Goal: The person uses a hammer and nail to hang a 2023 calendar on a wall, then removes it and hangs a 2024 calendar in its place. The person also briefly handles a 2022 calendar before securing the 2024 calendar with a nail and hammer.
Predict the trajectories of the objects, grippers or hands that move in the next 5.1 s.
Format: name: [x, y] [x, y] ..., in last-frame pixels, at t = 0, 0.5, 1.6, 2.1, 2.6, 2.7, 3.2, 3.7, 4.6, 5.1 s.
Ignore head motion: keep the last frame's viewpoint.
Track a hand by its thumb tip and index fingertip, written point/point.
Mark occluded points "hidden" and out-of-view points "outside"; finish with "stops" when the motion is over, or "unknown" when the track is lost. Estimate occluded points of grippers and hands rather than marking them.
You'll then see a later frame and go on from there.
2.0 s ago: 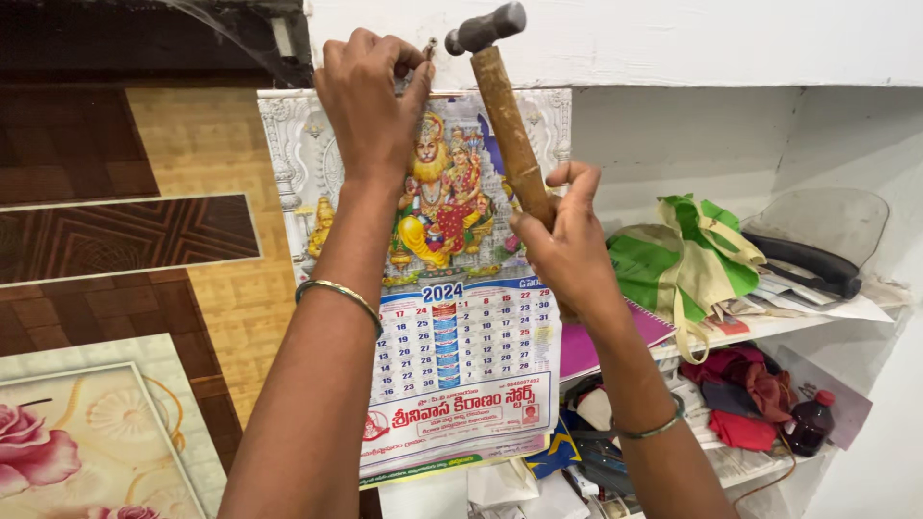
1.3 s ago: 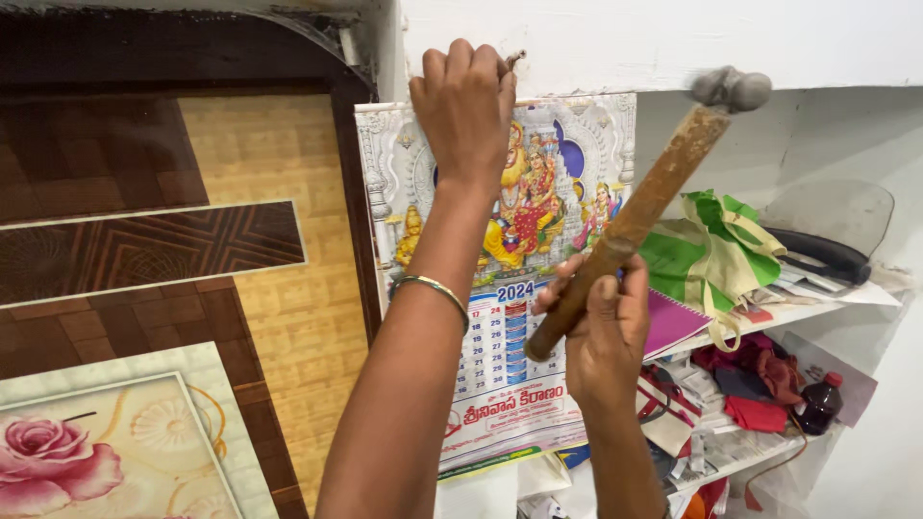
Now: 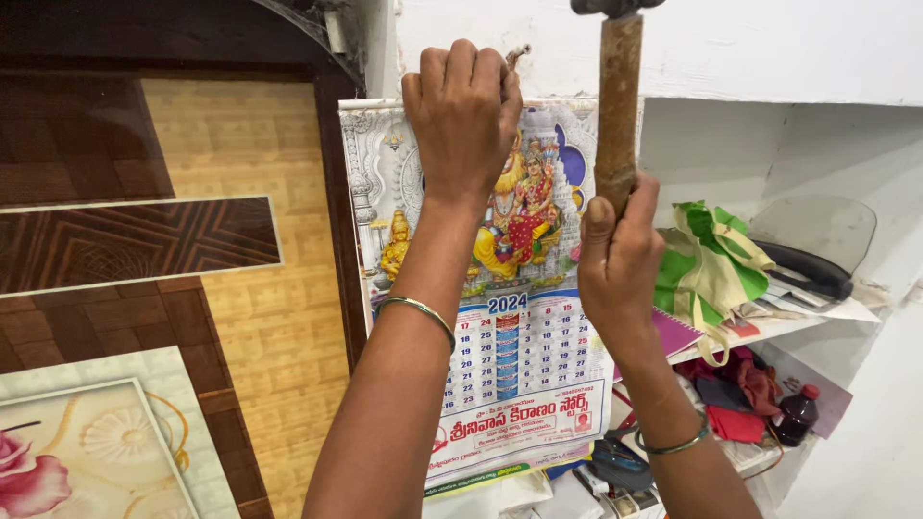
ball-peen hammer with wooden handle: [617, 123] [578, 137] [587, 127] [615, 115] [579, 129] [589, 119] [611, 150] [610, 133] [568, 136] [583, 131]
right hand: [597, 201]/[608, 191] [586, 198]/[608, 167] [594, 197]/[620, 157] [613, 195]/[640, 157] [592, 197]/[613, 159] [593, 196]/[608, 166] [590, 207]/[605, 182] [598, 204]/[616, 180] [570, 195]/[590, 169] [583, 200]/[601, 174]

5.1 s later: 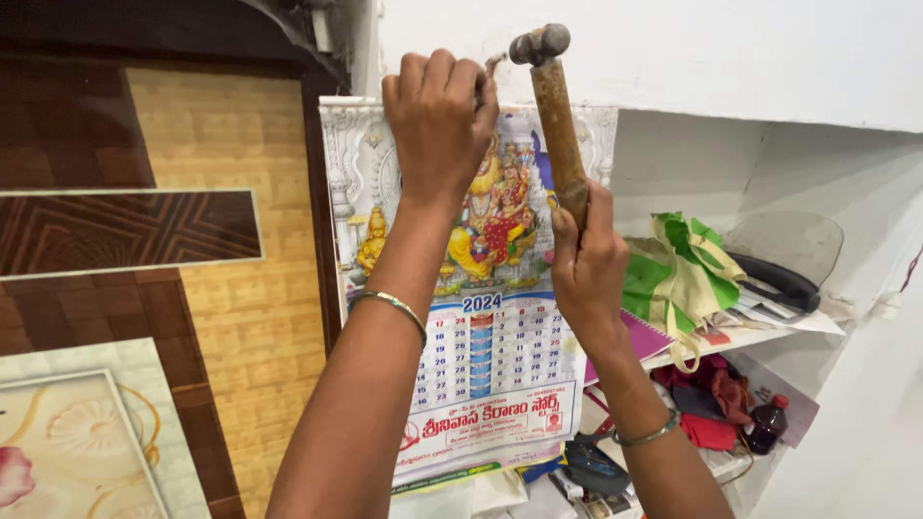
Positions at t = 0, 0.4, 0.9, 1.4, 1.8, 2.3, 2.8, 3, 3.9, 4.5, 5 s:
ball-peen hammer with wooden handle: [561, 141] [586, 136] [586, 124] [568, 138] [628, 147] [631, 120] [574, 144] [566, 140] [586, 141] [568, 144] [561, 140]
right hand: [559, 208]/[578, 183] [573, 203]/[590, 178] [578, 206]/[601, 177] [571, 209]/[588, 187] [601, 222]/[619, 207] [612, 204]/[618, 194] [560, 204]/[576, 197] [560, 207]/[556, 197] [572, 213]/[569, 204] [559, 207]/[566, 213] [558, 209]/[570, 201]

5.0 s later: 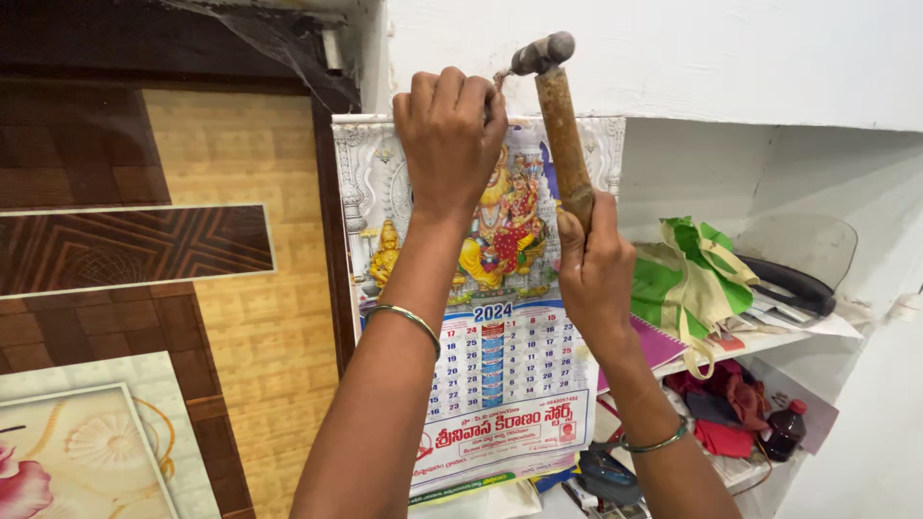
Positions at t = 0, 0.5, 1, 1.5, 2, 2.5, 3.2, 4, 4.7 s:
ball-peen hammer with wooden handle: [567, 151] [573, 154] [579, 153] [596, 155] [579, 161] [585, 151] [590, 150] [575, 152] [584, 151]
right hand: [565, 217]/[576, 209] [567, 212]/[581, 204] [569, 212]/[580, 205] [584, 214]/[590, 213] [575, 219]/[584, 213] [575, 218]/[587, 212] [580, 214]/[598, 195] [569, 213]/[585, 194] [572, 214]/[591, 195]

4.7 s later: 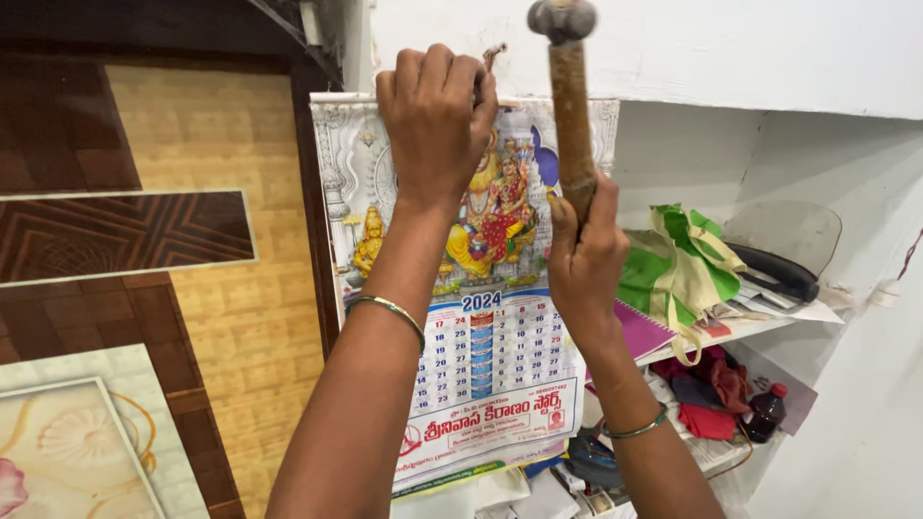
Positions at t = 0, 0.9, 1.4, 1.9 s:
ball-peen hammer with wooden handle: [573, 133] [568, 127] [551, 134] [659, 254]
left hand: [484, 74]/[470, 80] [481, 71]/[470, 83] [481, 73]/[467, 82] [480, 154]/[466, 123]
right hand: [561, 198]/[579, 178] [561, 198]/[574, 185] [552, 197]/[565, 184] [636, 315]/[624, 292]

